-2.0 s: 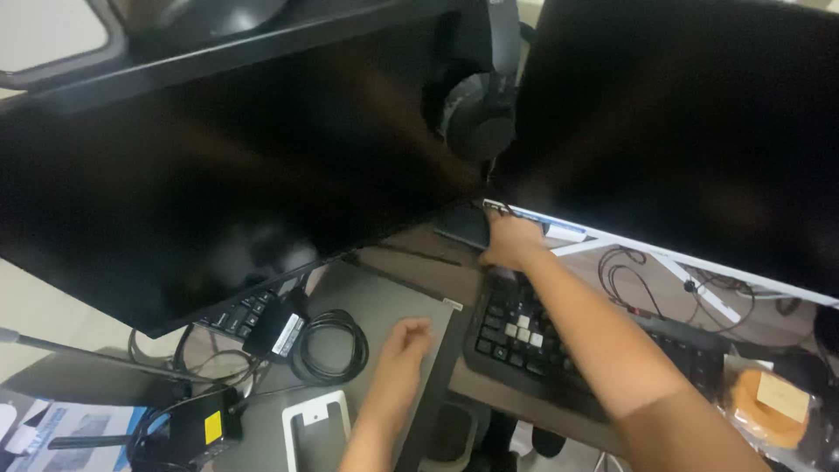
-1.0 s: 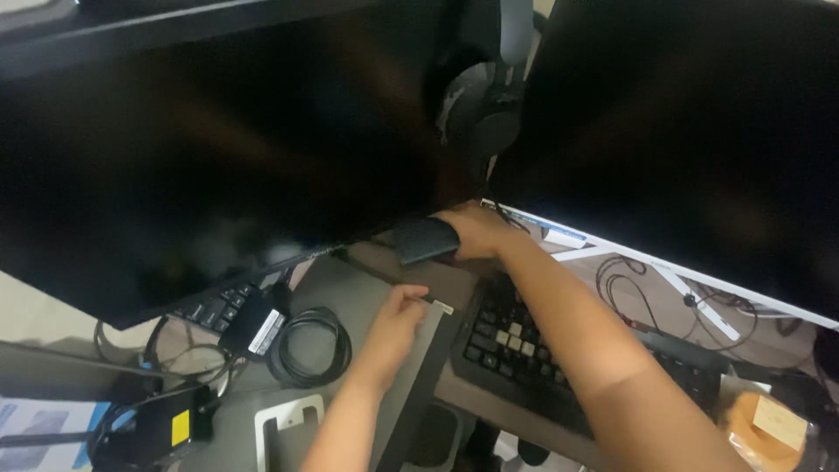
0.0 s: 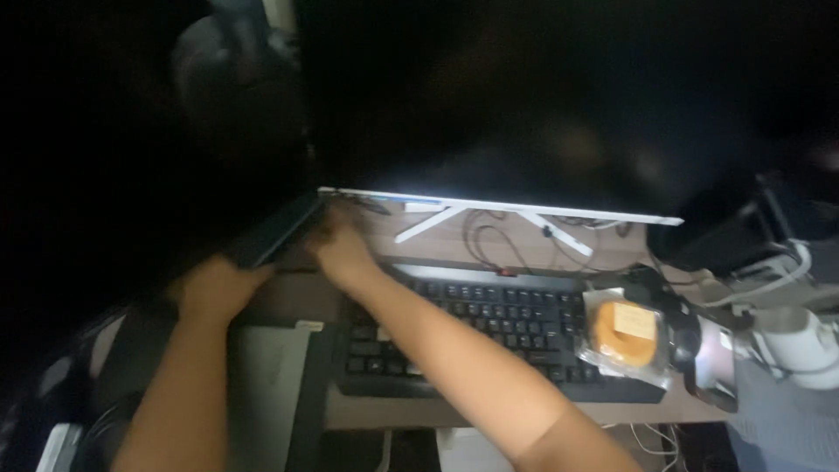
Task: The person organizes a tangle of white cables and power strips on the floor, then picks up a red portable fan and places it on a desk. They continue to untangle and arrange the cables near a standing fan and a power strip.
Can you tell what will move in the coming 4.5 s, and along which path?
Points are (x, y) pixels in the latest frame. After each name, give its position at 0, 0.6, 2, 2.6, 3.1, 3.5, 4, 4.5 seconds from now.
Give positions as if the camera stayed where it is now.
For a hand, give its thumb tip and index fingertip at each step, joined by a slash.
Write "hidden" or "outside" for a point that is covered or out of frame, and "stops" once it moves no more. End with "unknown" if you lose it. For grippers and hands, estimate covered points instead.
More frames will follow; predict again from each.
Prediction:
white charger block: (422, 207) (422, 207) (422, 207) (411, 251) (397, 310) outside outside (446, 397)
round pastry in clear wrapper: (624, 333) (624, 333) (624, 333) (624, 333) (624, 333) (624, 333) (624, 333) (602, 326)
left hand: (275, 271)/(226, 249) (269, 273)/(201, 246) (296, 246)/(243, 250) (363, 337)/(327, 302) (352, 387)/(349, 355) (369, 463)/(398, 423) (374, 440)/(383, 427) (411, 369)/(433, 353)
right hand: (310, 240)/(320, 210) (538, 268)/(534, 255) (346, 254)/(352, 217) (398, 220)/(408, 204) (393, 316)/(394, 271) outside outside/(461, 434) (615, 368)/(589, 287)

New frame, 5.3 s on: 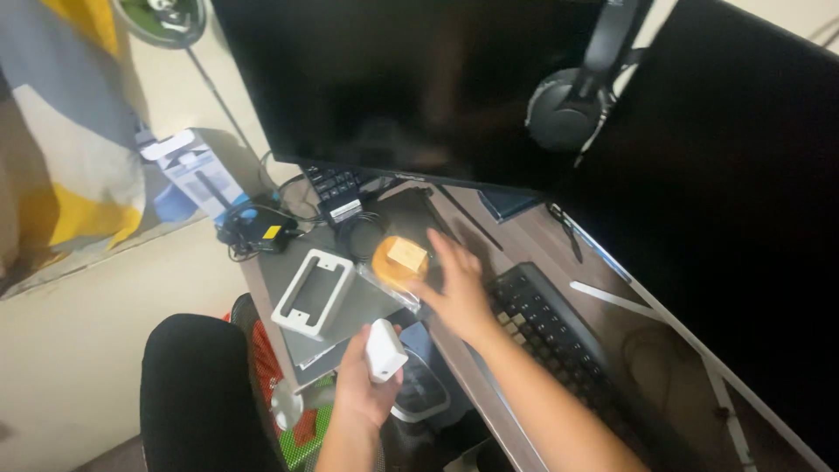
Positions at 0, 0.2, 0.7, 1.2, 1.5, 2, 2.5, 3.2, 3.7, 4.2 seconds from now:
white charger block: (384, 350) (385, 327) (481, 379) (511, 383) (542, 362) (543, 348) (556, 346) (521, 362) (467, 334) (492, 342)
black keyboard with four white keys: (570, 374) (556, 378) (560, 402) (572, 377) (593, 355) (599, 344) (616, 342) (625, 347) stops
white printed paper leaflet: hidden hidden (806, 451) (806, 451) (806, 451) (806, 451) (806, 451) (780, 449) (567, 364) (550, 351)
left hand: (364, 330)/(380, 325) (374, 312)/(382, 307) (485, 376)/(484, 353) (516, 376)/(511, 358) (551, 359)/(542, 341) (547, 339)/(542, 327) (559, 336)/(554, 328) (532, 359)/(516, 341) (481, 334)/(452, 323) (511, 351)/(479, 325)
right hand: (408, 289)/(430, 233) (466, 323)/(474, 291) (594, 414)/(645, 380) (602, 395)/(632, 348) (620, 364)/(657, 327) (597, 471)/(587, 380) (647, 452)/(592, 398) outside/(710, 450) (564, 433)/(535, 392) (515, 400)/(514, 372)

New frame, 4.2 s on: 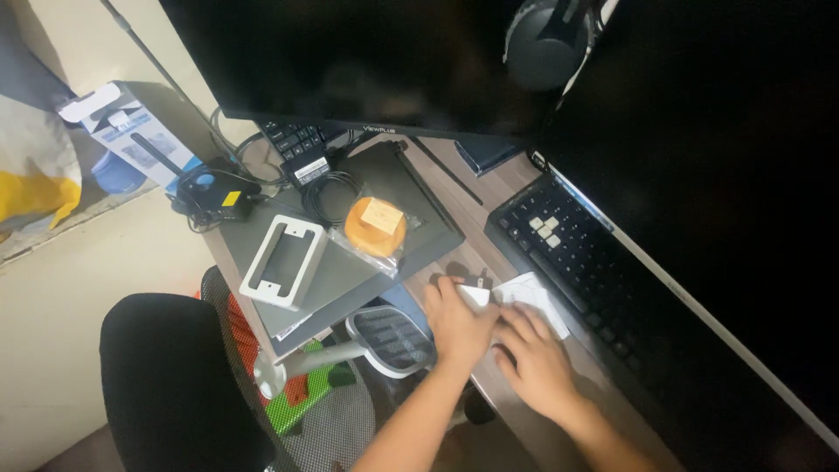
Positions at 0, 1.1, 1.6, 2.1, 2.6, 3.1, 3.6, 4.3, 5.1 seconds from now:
white charger block: (473, 296) (473, 296) (473, 296) (473, 296) (473, 296) (474, 294) (493, 299) (500, 307) (488, 333)
white printed paper leaflet: (531, 303) (520, 326) (520, 326) (520, 326) (520, 326) (519, 299) (515, 325) (497, 312) (497, 312)
black and white mesh office chair: (256, 393) (256, 393) (256, 393) (256, 393) (256, 393) (256, 393) (256, 393) (256, 393) (319, 337)
left hand: (492, 304)/(459, 280) (335, 328)/(285, 347) (318, 344)/(267, 337) (311, 341)/(255, 334) (316, 344)/(252, 354) (473, 331)/(458, 270) (512, 325)/(478, 286) (407, 346)/(396, 333) outside
right hand: (498, 351)/(496, 324) (452, 253)/(454, 233) (429, 230)/(438, 200) (441, 210)/(442, 202) (459, 218)/(464, 197) (513, 345)/(515, 313) (526, 337)/(550, 292) (506, 336)/(510, 320) outside

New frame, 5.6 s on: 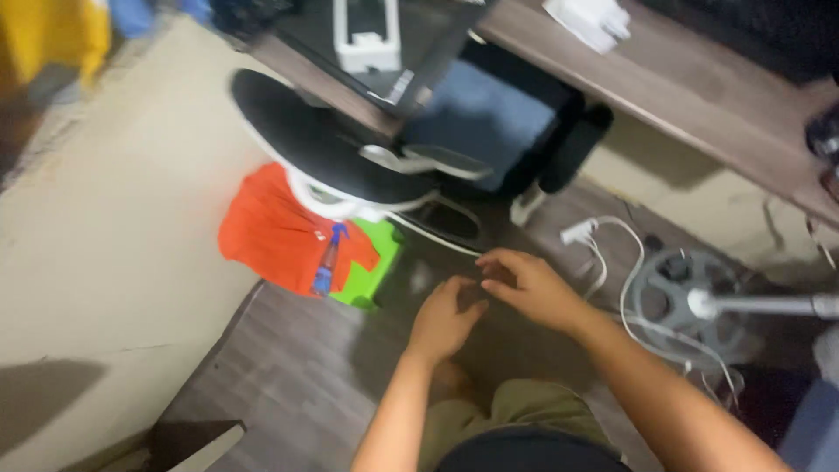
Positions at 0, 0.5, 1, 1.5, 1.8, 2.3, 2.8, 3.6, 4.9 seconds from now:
left hand: (483, 307)/(471, 285) (576, 395)/(574, 359) outside outside outside outside outside outside outside
right hand: (486, 286)/(480, 264) (605, 409)/(611, 397) outside outside outside outside outside outside outside

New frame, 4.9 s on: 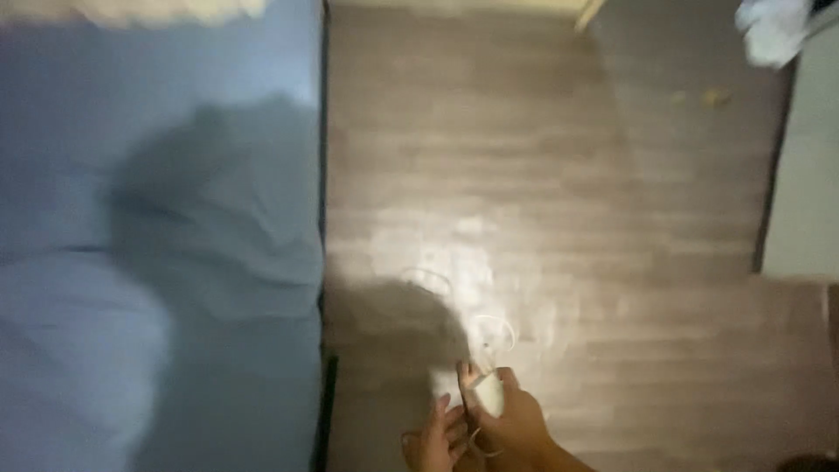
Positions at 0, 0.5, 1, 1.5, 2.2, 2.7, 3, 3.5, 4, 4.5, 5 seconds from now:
white charger with cable and black plug adapter: (489, 392) (373, 429) outside (426, 309) outside outside outside outside outside outside outside
left hand: (439, 403)/(446, 400) (350, 417)/(356, 409) outside outside outside outside outside outside outside outside outside
right hand: (478, 409)/(491, 377) outside outside (446, 396)/(443, 352) outside outside outside outside outside outside outside

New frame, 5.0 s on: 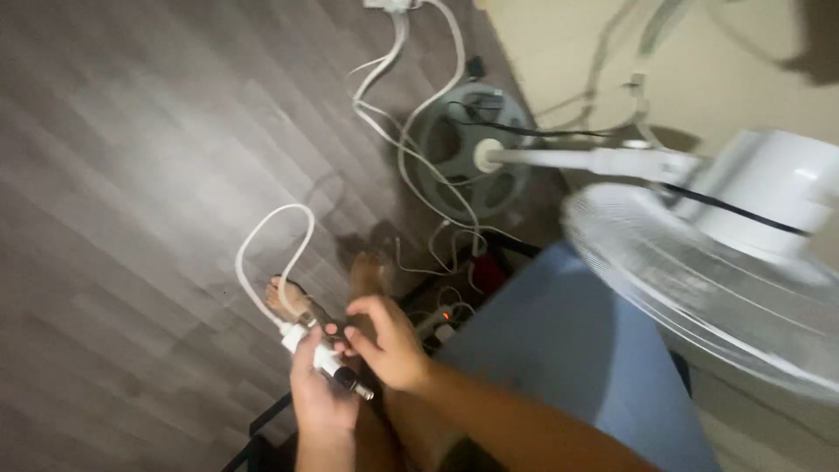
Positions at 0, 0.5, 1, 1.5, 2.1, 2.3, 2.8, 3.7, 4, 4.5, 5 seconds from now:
white charger with cable and black plug adapter: (309, 347) (333, 280) (382, 255) (375, 228) (333, 216) (340, 211) (346, 211) (325, 215) (321, 212) (334, 214) (338, 212)
white power strip with plugged-in adapter: (434, 324) (434, 324) (435, 333) (441, 293) (382, 209) (371, 203) stops
left hand: (314, 331)/(317, 324) (338, 269)/(335, 267) (389, 251)/(377, 243) (382, 226)/(382, 219) (338, 210)/(337, 203) (345, 204)/(345, 201) (351, 205)/(353, 207) (327, 205)/(330, 205) (323, 203)/(323, 204) (339, 207)/(339, 207) (342, 204)/(345, 209)
right hand: (351, 324)/(353, 310) (389, 283)/(396, 272) (444, 346)/(450, 343) (474, 277)/(470, 279) (402, 206)/(392, 218) (396, 200)/(385, 222) (454, 206)/(454, 202) (464, 199)/(461, 189) (464, 196)/(466, 192) (472, 206)/(475, 203) (460, 196)/(459, 192)

